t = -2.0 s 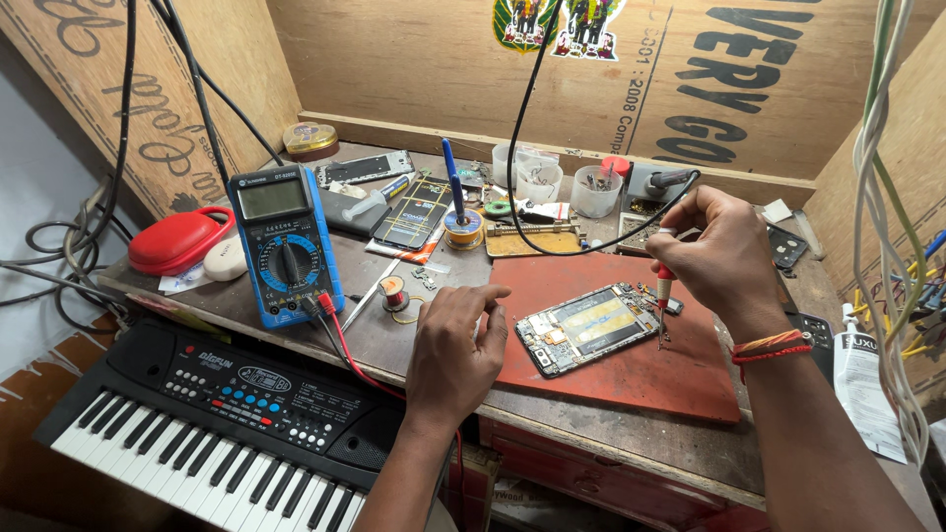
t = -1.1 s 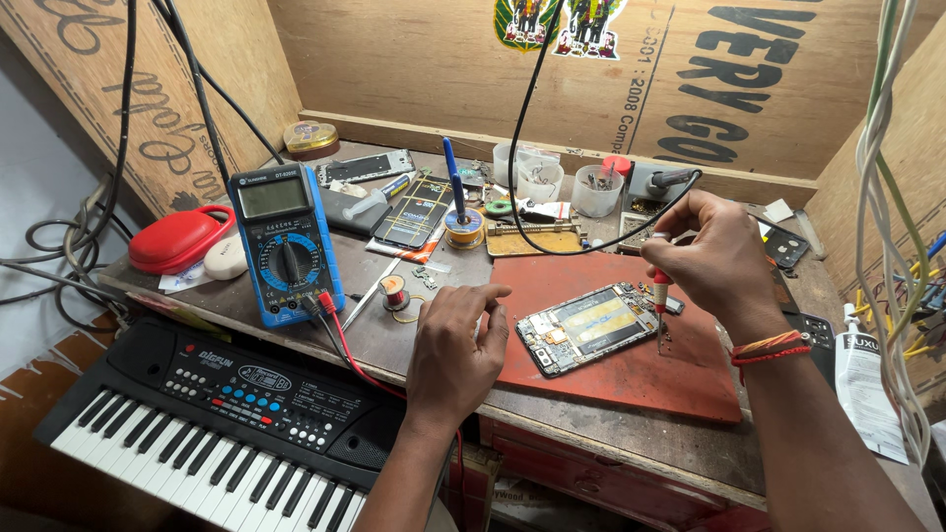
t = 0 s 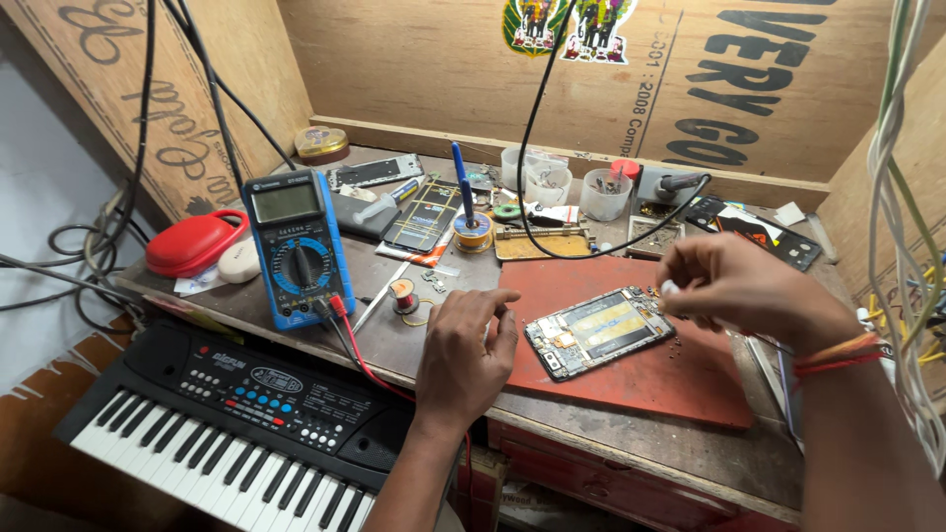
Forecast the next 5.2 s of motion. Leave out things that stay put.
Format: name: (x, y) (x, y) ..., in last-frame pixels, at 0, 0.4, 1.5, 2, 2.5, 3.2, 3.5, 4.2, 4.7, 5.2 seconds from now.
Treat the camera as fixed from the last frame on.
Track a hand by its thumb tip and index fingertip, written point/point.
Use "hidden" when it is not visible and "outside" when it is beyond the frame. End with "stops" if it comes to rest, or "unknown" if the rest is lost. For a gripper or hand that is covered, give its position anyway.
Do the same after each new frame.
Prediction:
red and white precision screwdriver: (674, 301) (673, 329) (573, 318) stops
left hand: (508, 316)/(513, 295) (508, 314)/(514, 295) (531, 334)/(530, 324) (530, 333)/(529, 324) (527, 332)/(530, 324) (527, 331)/(530, 322) (527, 332)/(529, 325) (527, 331)/(530, 322) (528, 329)/(530, 323) (527, 347)/(540, 345)
right hand: (658, 304)/(663, 299) (671, 352)/(665, 324) (553, 334)/(563, 315) (548, 333)/(561, 319) (554, 341)/(556, 324) stops

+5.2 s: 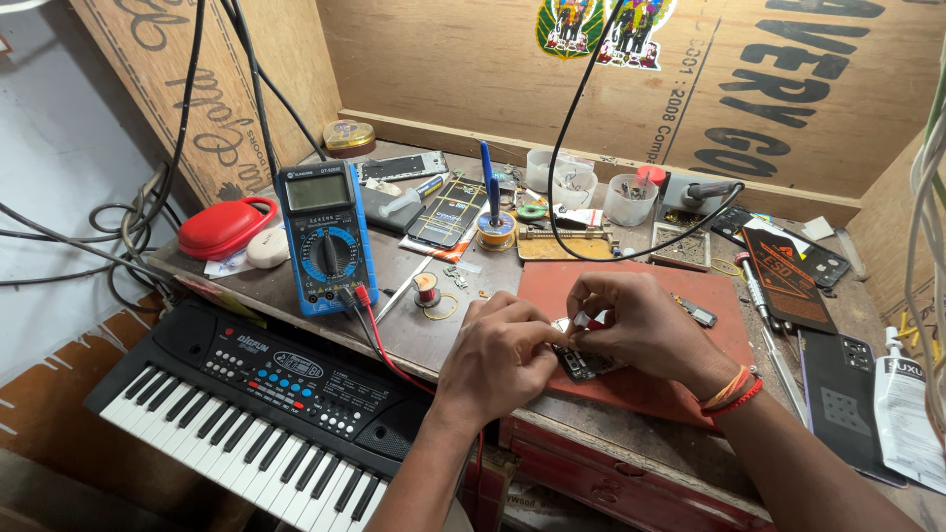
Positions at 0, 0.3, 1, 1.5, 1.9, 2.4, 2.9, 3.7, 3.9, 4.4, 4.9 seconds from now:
red and white precision screwdriver: (587, 324) (589, 320) (595, 317) (594, 319) (599, 315) (601, 314) (587, 300) stops
right hand: (575, 342)/(579, 327) (574, 337)/(581, 320) (569, 338)/(585, 315) (570, 338)/(583, 319) (574, 332)/(583, 311) (606, 281)/(602, 258) (600, 275)/(610, 250) (600, 276)/(612, 253) (598, 278)/(611, 254) (589, 292)/(588, 267) (593, 281)/(599, 255)

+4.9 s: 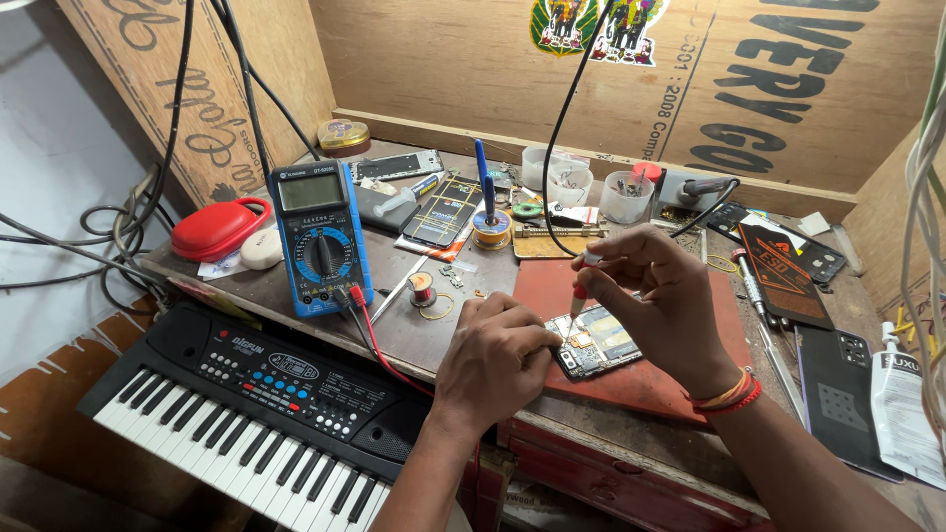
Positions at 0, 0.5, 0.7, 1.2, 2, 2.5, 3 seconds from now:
red and white precision screwdriver: (578, 299) (576, 298) (575, 300) (580, 299) (585, 293) (607, 281) (601, 306)
right hand: (589, 280)/(595, 254) (589, 277)/(598, 252) (587, 280)/(595, 257) (593, 278)/(600, 253) (597, 272)/(608, 246) (611, 256)/(610, 238) (564, 328)/(574, 314)

